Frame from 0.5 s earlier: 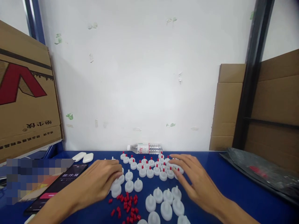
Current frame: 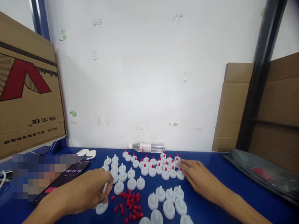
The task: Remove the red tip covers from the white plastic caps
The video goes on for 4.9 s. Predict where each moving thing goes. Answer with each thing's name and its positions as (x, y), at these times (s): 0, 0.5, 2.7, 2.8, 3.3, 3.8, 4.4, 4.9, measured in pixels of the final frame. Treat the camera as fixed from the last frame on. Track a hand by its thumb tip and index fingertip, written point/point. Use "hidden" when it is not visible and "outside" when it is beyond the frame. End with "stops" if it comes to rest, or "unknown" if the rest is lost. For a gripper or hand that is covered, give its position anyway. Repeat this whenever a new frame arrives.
white plastic cap: (180, 175) (180, 175) hidden (139, 201) (107, 213) stops
white plastic cap: hidden (186, 170) hidden (189, 189) (189, 189) (187, 182) (168, 188) (164, 210)
red tip cover: hidden hidden hidden hidden hidden hidden (162, 190) (152, 204)
left hand: (99, 194)/(104, 198) (121, 160)/(117, 171) unknown
right hand: (184, 170)/(176, 165) (186, 170)/(183, 171) (175, 206)/(165, 190) (178, 188)/(170, 180) (181, 172)/(179, 168) (188, 182)/(181, 180) (169, 194)/(160, 178) (161, 223)/(158, 197)

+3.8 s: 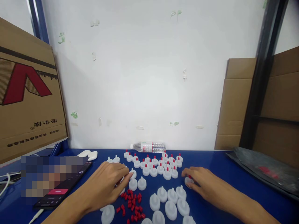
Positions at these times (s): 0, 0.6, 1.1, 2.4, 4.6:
white plastic cap: (189, 182) (169, 188) (164, 211) (150, 187) hidden
red tip cover: hidden (164, 191) (153, 204) hidden hidden
left hand: (131, 173)/(120, 187) (150, 203)/(154, 187) (154, 207)/(151, 210) (131, 175)/(131, 185) (123, 160)/(125, 169)
right hand: (190, 182)/(183, 180) (170, 194)/(161, 178) outside/(159, 198) (150, 182)/(150, 182) unknown

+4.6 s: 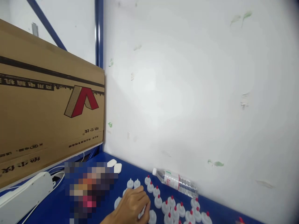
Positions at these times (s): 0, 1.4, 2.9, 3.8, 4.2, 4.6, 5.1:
white plastic cap: hidden outside (230, 221) outside stops
left hand: (146, 201)/(147, 214) (143, 202)/(144, 213) outside outside outside outside outside

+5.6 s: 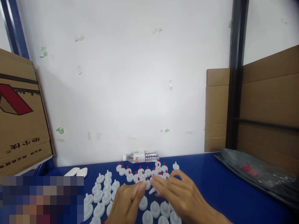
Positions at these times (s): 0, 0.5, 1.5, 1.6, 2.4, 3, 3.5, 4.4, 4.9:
white plastic cap: (155, 189) (178, 177) hidden hidden (176, 177) stops
white plastic cap: (168, 185) (168, 185) (167, 182) (167, 182) (160, 221) (173, 181) (171, 186) stops
white plastic cap: hidden (166, 175) (166, 175) (166, 175) (166, 175) (166, 175) (166, 175) (160, 219) (177, 180)
left hand: (143, 185)/(136, 206) (136, 203)/(134, 211) (134, 207)/(131, 216) (135, 205)/(131, 215) (157, 214)/outside (140, 197)/(134, 212) (134, 213)/(130, 223) (153, 212)/(150, 220) (138, 186)/(127, 206)
right hand: (162, 188)/(152, 180) (175, 176)/(176, 178) (170, 190)/(163, 182) (170, 187)/(162, 180) outside (174, 184)/(169, 184) (171, 182)/(165, 177) outside (176, 182)/(172, 183)

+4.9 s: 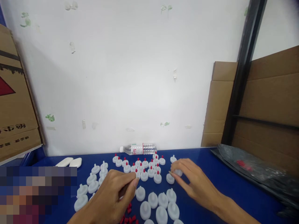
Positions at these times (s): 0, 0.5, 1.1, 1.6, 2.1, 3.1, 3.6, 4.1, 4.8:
white plastic cap: (178, 172) (180, 182) stops
white plastic cap: (157, 179) (157, 179) (163, 179) (161, 212) (187, 163) (188, 171) (188, 176) stops
white plastic cap: hidden hidden hidden (158, 169) (158, 169) (152, 171) (148, 184) (158, 165) (169, 169)
red tip cover: hidden hidden hidden hidden (158, 165) (151, 165) (142, 180) hidden hidden
left hand: (137, 179)/(125, 198) (132, 205)/(130, 213) (140, 188)/(140, 197) (150, 207)/(147, 219) (133, 200)/(131, 207) (136, 179)/(140, 173) (141, 183)/(145, 190) (135, 174)/(128, 196) (131, 207)/(131, 213)
right hand: (175, 174)/(172, 176) (175, 170)/(172, 172) (164, 185)/(156, 180) (158, 219)/(157, 217) (184, 164)/(180, 159) (152, 177)/(151, 170) (149, 191)/(148, 185) (158, 167)/(153, 170) (164, 166)/(164, 162)

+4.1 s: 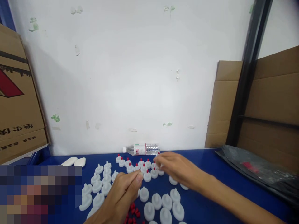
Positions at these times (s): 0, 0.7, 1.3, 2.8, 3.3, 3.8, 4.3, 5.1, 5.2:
white plastic cap: (162, 166) (173, 170) hidden hidden hidden hidden hidden hidden hidden
white plastic cap: hidden (159, 162) (159, 162) (159, 162) (159, 162) (159, 163) (161, 167) (166, 162) (164, 164)
left hand: (139, 175)/(132, 196) (135, 207)/(135, 213) (138, 178)/(137, 190) (139, 198)/(135, 208) (136, 207)/(135, 212) (138, 200)/(136, 209) (142, 179)/(142, 183) (139, 200)/(135, 212) (138, 203)/(136, 216)
right hand: (162, 167)/(157, 171) (167, 167)/(167, 162) (159, 173)/(158, 167) (161, 173)/(162, 174) (161, 164)/(157, 157) (161, 163)/(156, 163) (157, 173)/(156, 171) (162, 159)/(164, 167) (163, 160)/(167, 170)

